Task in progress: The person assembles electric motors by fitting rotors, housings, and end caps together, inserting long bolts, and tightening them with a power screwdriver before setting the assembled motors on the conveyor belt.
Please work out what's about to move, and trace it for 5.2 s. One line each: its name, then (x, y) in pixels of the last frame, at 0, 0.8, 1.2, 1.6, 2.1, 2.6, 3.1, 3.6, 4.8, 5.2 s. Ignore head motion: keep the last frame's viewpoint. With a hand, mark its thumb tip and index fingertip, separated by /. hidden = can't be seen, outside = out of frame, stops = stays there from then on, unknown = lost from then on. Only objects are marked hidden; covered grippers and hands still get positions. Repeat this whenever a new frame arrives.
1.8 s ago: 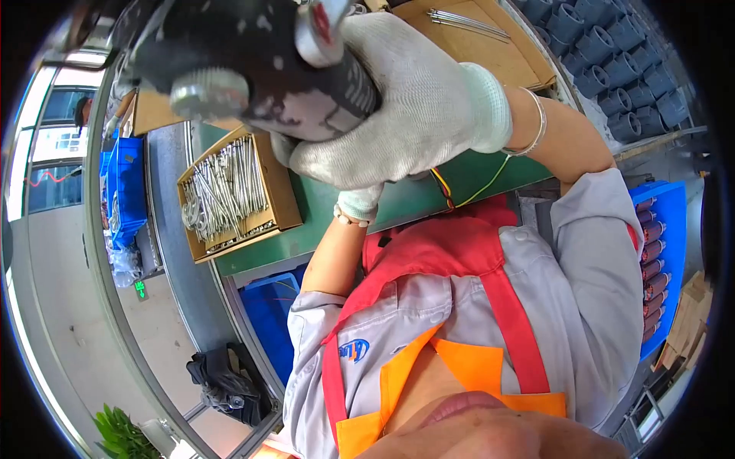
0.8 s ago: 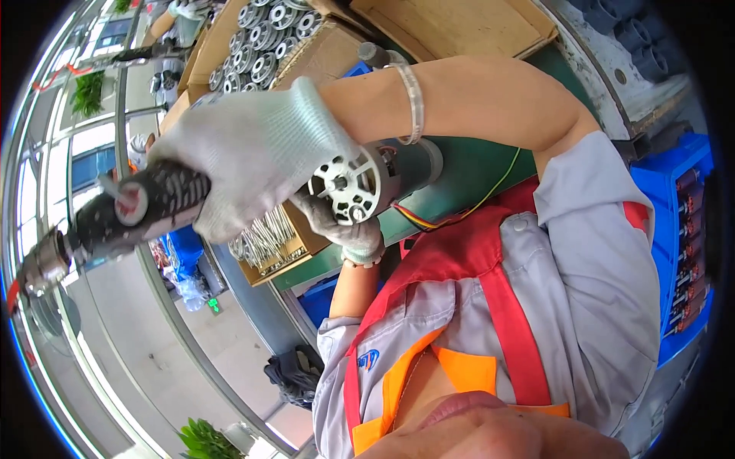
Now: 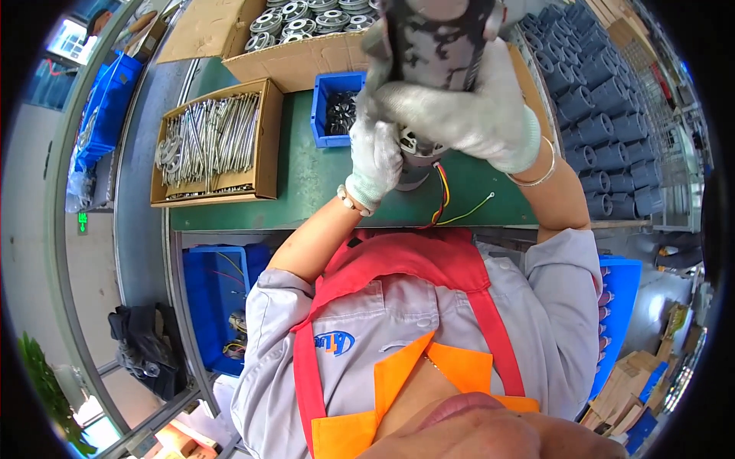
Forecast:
black pneumatic screwdriver: (434, 40) outside stops
assembled motor with wires: (416, 155) (361, 156) (261, 221) (124, 265) (133, 220) (130, 236) (119, 230) (129, 215) (134, 199) (134, 199)
round silver end cap: hidden hidden hidden hidden hidden hidden hidden hidden outside (478, 67)
large cardboard box of end caps: (301, 37) (301, 37) (301, 37) (301, 37) (301, 37) (301, 37) (301, 37) (301, 37) (301, 37) (328, 23)
left hand: (393, 123)/(389, 92) (365, 206)/(363, 117) (227, 265)/(231, 179) (154, 246)/(130, 254) (153, 221)/(134, 228) (138, 207)/(141, 208) (139, 243)/(148, 238) (115, 220)/(116, 214) (257, 95)/(256, 73) (235, 51)/(230, 62)
right hand: (394, 89)/(389, 37) (442, 182)/(430, 143) (368, 224)/(361, 205) (385, 121)/(377, 74) (408, 62)/(403, 60) (437, 76)/(427, 70) (446, 106)/(440, 98) (468, 134)/(464, 121) outside (499, 64)/(487, 50)

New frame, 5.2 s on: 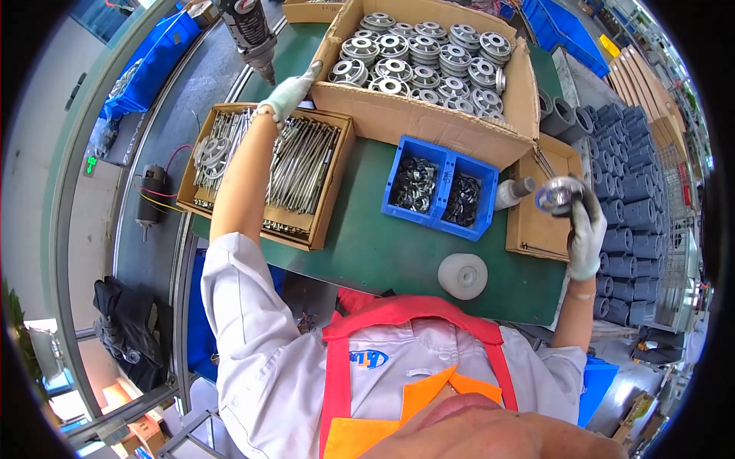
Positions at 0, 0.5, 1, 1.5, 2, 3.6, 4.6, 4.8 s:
round silver end cap: (559, 196) (467, 270) stops
left hand: (319, 67)/(306, 74) (289, 83)/(298, 87) (412, 195)/(415, 182) (416, 176)/(409, 166) (408, 169)/(406, 163) (466, 305)/(471, 246) (528, 333)/(537, 300) (522, 329)/(535, 299)
right hand: (576, 199)/(570, 180) (483, 261)/(484, 245) (478, 256)/(493, 234) (529, 299)/(538, 284) (526, 301)/(535, 285) (563, 391)/(559, 384) (501, 341)/(524, 305) (513, 342)/(553, 290)

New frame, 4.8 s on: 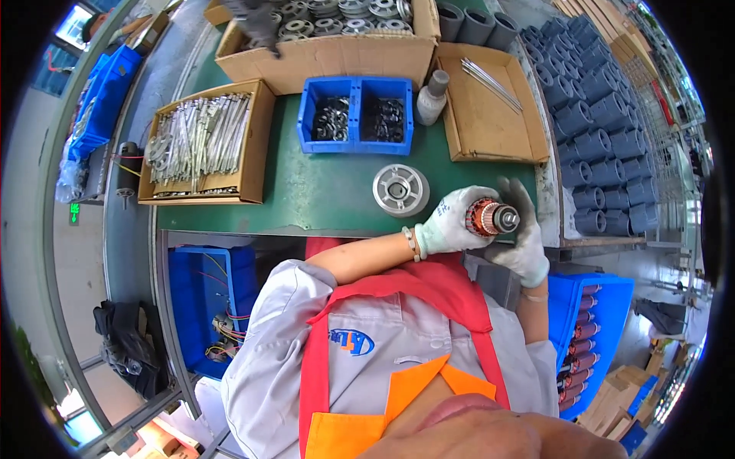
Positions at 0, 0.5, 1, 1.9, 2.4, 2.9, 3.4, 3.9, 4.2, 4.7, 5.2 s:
rotor with copper windings: (490, 217) (491, 211) (478, 209) (409, 166) (415, 172) (412, 175) (408, 178) stops
bottle-shaped whitish guide sleeve: (432, 98) (432, 98) (432, 98) (432, 98) (432, 98) (436, 99) (441, 147) stops
gray cylindrical motor housing: hidden hidden hidden hidden hidden (447, 19) (447, 19) (457, 26) outside (580, 44) (350, 232)
left hand: (491, 238)/(494, 198) (405, 208)/(388, 153) (413, 217)/(408, 161) (416, 213)/(407, 160) (416, 215)/(405, 162) (403, 197)/(402, 177) (283, 84)/(289, 61) (235, 52)/(210, 54) (224, 55)/(233, 65) (237, 144)/(220, 102) (282, 292)/(265, 273)
right hand: (482, 252)/(511, 183) (485, 222)/(498, 203) (470, 219)/(481, 200) (397, 172)/(405, 153) (447, 84)/(460, 74) (414, 139)/(430, 82) (461, 28)/(458, 18) (456, 36)/(457, 30) (466, 0)/outside (607, 147)/(636, 102) (425, 268)/(398, 254)

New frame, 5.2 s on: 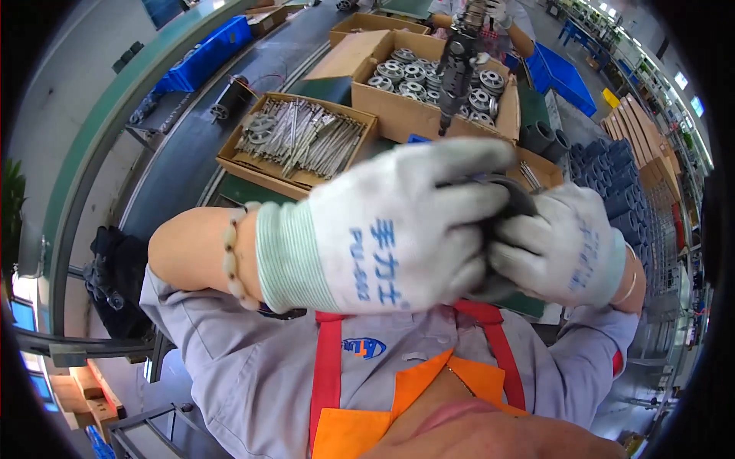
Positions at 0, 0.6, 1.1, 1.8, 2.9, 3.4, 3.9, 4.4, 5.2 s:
gray cylindrical motor housing: (500, 235) (292, 30) (341, 86) hidden hidden hidden hidden hidden hidden
gray cylindrical motor housing: hidden hidden hidden hidden hidden (533, 293) (561, 289) (604, 280) (430, 269)
left hand: (461, 255)/(464, 238) (306, 35)/(296, 28) (340, 88)/(349, 79) (438, 263)/(435, 200) (375, 259)/(377, 249) (381, 275)/(384, 263) (396, 267)/(395, 257) (455, 314)/(464, 304) (434, 309)/(432, 233)
right hand: (517, 270)/(514, 254) (618, 202)/(623, 173) (628, 247)/(629, 231) (533, 251)/(544, 223) (576, 245)/(575, 241) (533, 281)/(532, 284) (544, 276)/(546, 280) (630, 274)/(622, 269) (465, 270)/(455, 258)

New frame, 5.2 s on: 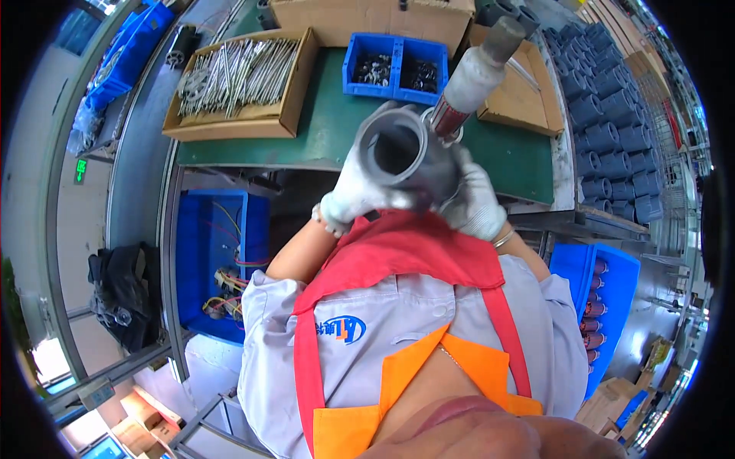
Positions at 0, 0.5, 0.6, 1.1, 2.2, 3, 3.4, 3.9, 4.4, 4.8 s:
rotor with copper windings: (449, 117) hidden hidden hidden (458, 155) (480, 152) (481, 144) (479, 137) (491, 149) (491, 153)
bottle-shaped whitish guide sleeve: (481, 67) (474, 66) hidden hidden (461, 54) hidden hidden hidden (457, 43) hidden
gray cylindrical motor housing: (408, 158) (339, 79) (392, 33) (407, 98) (447, 177) (466, 177) (465, 171) stops
left hand: (422, 200)/(394, 114) (455, 120)/outside (498, 85)/outside (469, 72)/(464, 53) (432, 182)/(416, 119) (437, 142)/(430, 107) (437, 139)/(432, 99) (446, 151)/(439, 110) (450, 132)/(440, 94) (441, 114)/(439, 95)
right hand: (450, 153)/(436, 144) (446, 112)/(457, 70) (447, 117)/(459, 71) (450, 62)/(447, 16) (466, 51)/(468, 35) (451, 156)/(470, 93) (478, 112)/(465, 81) (466, 134)/(483, 61) (448, 143)/(481, 65) (507, 112)/(484, 58)

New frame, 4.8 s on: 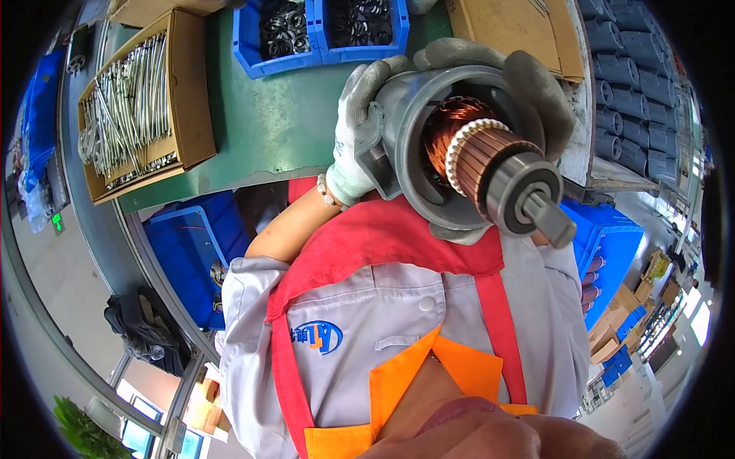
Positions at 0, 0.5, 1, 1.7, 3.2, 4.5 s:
rotor with copper windings: (488, 164) (492, 136) (455, 120) (456, 106) (457, 114) (457, 114)
gray cylindrical motor housing: (450, 147) (458, 139) (437, 125) (433, 120) (422, 106) (422, 106)
vented end cap with colored wires: hidden hidden hidden hidden (215, 292) (167, 218)
left hand: (404, 107)/(397, 60) (406, 131)/(380, 65) (408, 112)/(385, 68) (390, 105)/(385, 62) (199, 284)/(199, 281) (148, 306)/(147, 287)
right hand: (533, 205)/(503, 36) (550, 102)/(479, 41) (448, 182)/(471, 50) (506, 109)/(455, 44) outside outside

